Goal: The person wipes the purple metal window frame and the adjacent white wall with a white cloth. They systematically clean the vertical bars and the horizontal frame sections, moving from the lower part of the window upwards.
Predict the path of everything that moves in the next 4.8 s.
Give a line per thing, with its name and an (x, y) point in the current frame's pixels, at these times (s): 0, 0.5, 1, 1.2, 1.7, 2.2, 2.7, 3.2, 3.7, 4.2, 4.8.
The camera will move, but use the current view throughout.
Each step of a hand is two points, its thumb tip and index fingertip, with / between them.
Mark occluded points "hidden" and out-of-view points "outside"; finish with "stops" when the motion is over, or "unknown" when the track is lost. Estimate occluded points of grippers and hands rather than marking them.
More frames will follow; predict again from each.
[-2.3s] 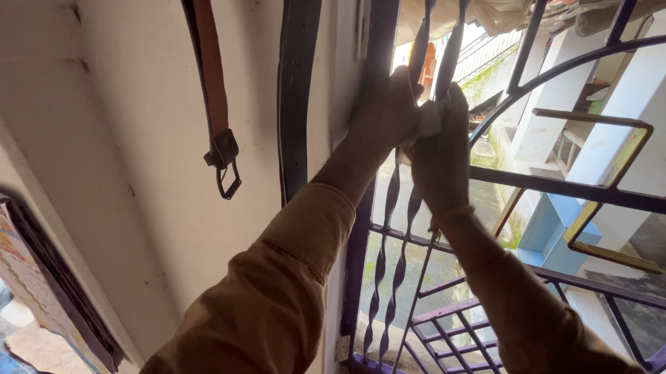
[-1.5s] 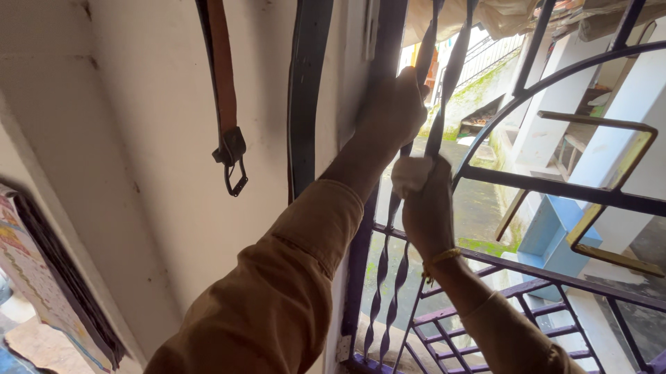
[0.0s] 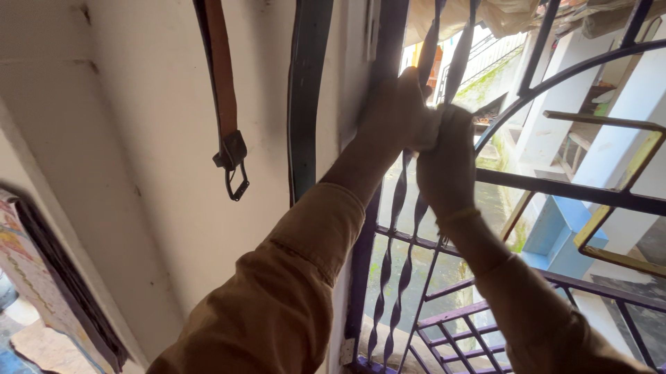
white cloth: (430, 127) (412, 175) (433, 119) (417, 156) (419, 159) (411, 153) (478, 98) (416, 159) (463, 87) (372, 86) (374, 101)
left hand: (432, 100)/(412, 88) (425, 91)/(413, 86) (434, 101)/(418, 90) (426, 90)/(414, 88) (429, 106)/(420, 89) (425, 101)/(417, 94) (423, 95)/(417, 93) (425, 99)/(418, 87) (414, 93)/(413, 88) (423, 1)/outside (410, 4)/outside
right hand: (424, 128)/(435, 123) (428, 178)/(434, 149) (427, 116)/(443, 87) (420, 160)/(431, 135) (420, 157)/(428, 145) (420, 136)/(430, 100) (475, 96)/(487, 70) (437, 139)/(443, 123) (481, 86)/(500, 42) (391, 24)/outside (383, 65)/(391, 52)

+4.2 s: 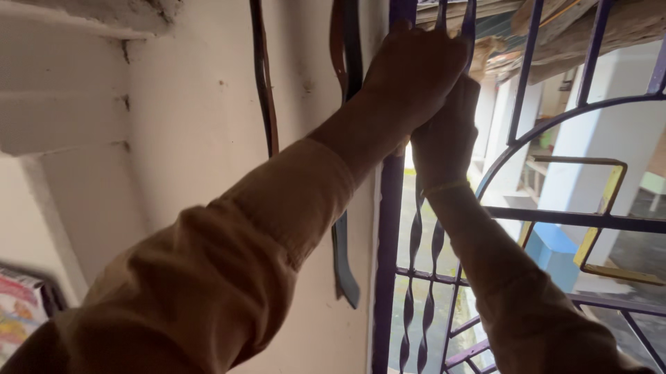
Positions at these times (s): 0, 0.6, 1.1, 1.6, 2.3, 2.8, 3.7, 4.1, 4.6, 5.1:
white cloth: (406, 143) (411, 155) (422, 163) (432, 170) (429, 166) (431, 163) (437, 184) (441, 174) (451, 173) (449, 231)
left hand: (438, 82)/(455, 36) (431, 85)/(435, 57) (441, 85)/(445, 73) (437, 84)/(447, 71) (444, 76)/(450, 71) (442, 80)/(443, 83) (442, 86)/(441, 85) (442, 91)/(437, 90) (443, 95)/(437, 97) (439, 92)/(435, 99)
right hand: (417, 99)/(441, 76) (417, 128)/(422, 119) (417, 97)/(446, 73) (436, 165)/(433, 148) (435, 169)/(439, 134) (440, 164)/(444, 128) (429, 193)/(434, 158) (424, 185)/(427, 177) (432, 181)/(432, 159) (424, 243)/(434, 210)

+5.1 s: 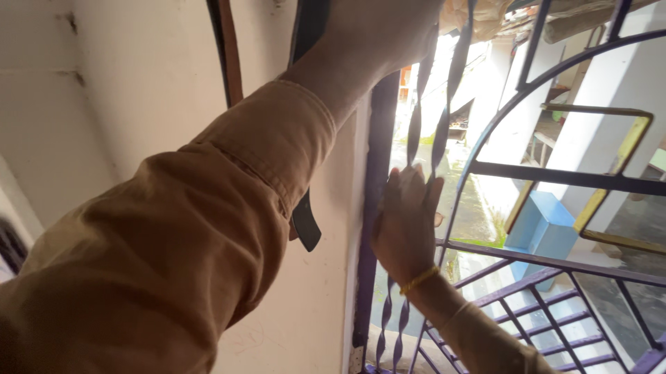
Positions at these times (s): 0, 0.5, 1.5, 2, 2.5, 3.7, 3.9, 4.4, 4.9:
white cloth: (414, 192) (416, 138) (402, 139) (400, 186) (394, 163) (409, 139) (406, 156) (390, 209) (413, 141)
left hand: (415, 12)/(409, 21) (413, 15)/(407, 23) (382, 42)/(388, 16) (399, 36)/(388, 23) (398, 33)/(379, 30) (399, 51)/(402, 12) (405, 85)/(406, 6) (412, 97)/(410, 5) (426, 99)/outside
right hand: (385, 205)/(399, 166) (387, 139)/(401, 103) (368, 159)/(392, 116) (378, 213)/(387, 172) (393, 178)/(412, 136) (380, 181)/(382, 148) (358, 191)/(383, 157) (396, 239)/(378, 202) (418, 176)/(396, 161)

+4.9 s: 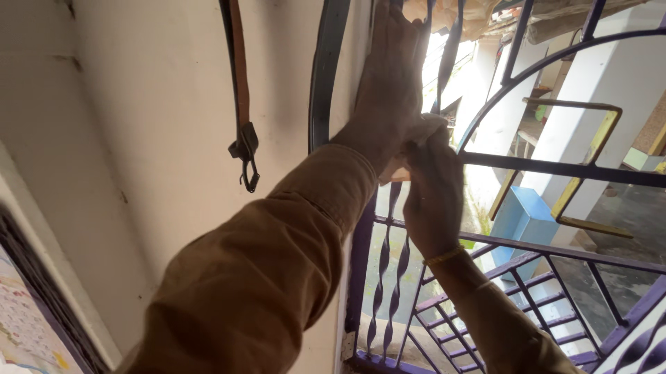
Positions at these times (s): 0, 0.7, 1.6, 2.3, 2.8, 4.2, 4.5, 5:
white cloth: (416, 140) (438, 134) (478, 86) (451, 137) (524, 90) (464, 55) outside outside
left hand: (427, 102)/(416, 12) (425, 109)/(416, 23) (393, 91)/(406, 25) (392, 98)/(407, 28) (401, 92)/(411, 24) (428, 4)/(456, 29) (426, 20)/(421, 17) (436, 20)/outside
right hand: (420, 172)/(401, 159) (448, 127)/(450, 106) (494, 79)/(496, 61) (478, 129)/(468, 115) (553, 68)/(536, 66) (436, 81)/(466, 1) outside (466, 2)/outside

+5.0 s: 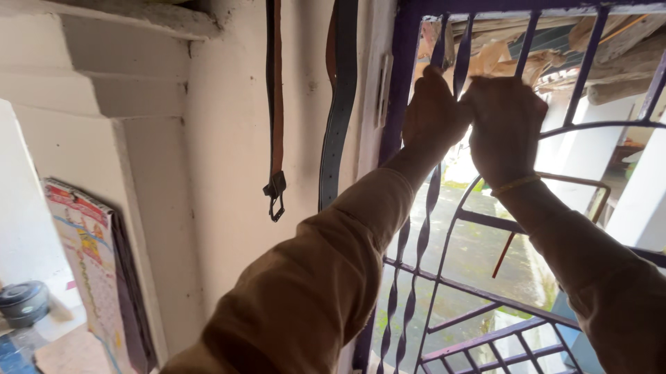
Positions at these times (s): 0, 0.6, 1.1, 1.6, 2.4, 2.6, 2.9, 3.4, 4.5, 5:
white cloth: (489, 85) (476, 54) (487, 25) (485, 67) (524, 58) (529, 59) (523, 72) (524, 54) (512, 68) (510, 47)
left hand: (457, 107)/(435, 81) (448, 84)/(443, 78) (434, 61)/(434, 55) (436, 73)/(440, 72) (526, 52)/(502, 54) (514, 53)/(504, 43) (486, 53)/(492, 48) (525, 64)/(516, 72) (485, 53)/(496, 4) (460, 59)/(479, 20)
right hand: (476, 100)/(467, 94) (464, 53)/(485, 43) (477, 27)/(501, 10) (477, 65)/(481, 64) (540, 47)/(532, 40) (554, 46)/(567, 24) (546, 66)/(550, 60) (525, 58)/(523, 71) (497, 74)/(525, 77) (497, 48)/(531, 45)

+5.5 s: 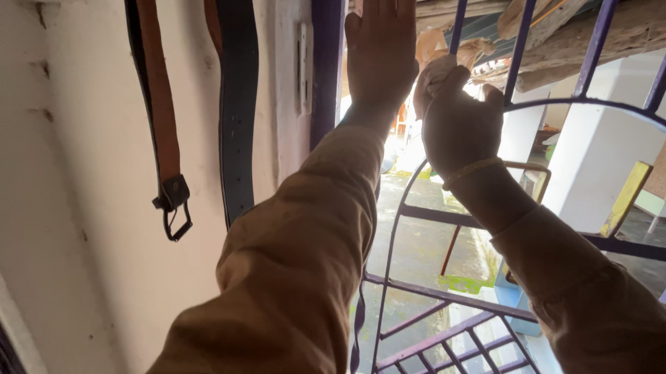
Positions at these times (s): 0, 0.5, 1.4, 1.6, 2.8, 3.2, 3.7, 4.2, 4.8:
white cloth: (440, 77) (445, 29) (441, 21) (439, 29) (432, 37) (436, 22) (431, 44) outside (412, 50)
left hand: (385, 43)/outside (393, 46)/(402, 11) (390, 48)/(402, 8) (396, 50)/outside (400, 44)/outside (391, 40)/outside (397, 53)/outside (387, 11)/outside (383, 50)/(361, 36)
right hand: (430, 96)/(457, 75) (433, 44)/(474, 23) (439, 20)/(456, 10) (436, 49)/(458, 38) (429, 45)/(446, 43) (433, 31)/(451, 29) (436, 45)/(439, 43) outside (400, 62)/(402, 62)

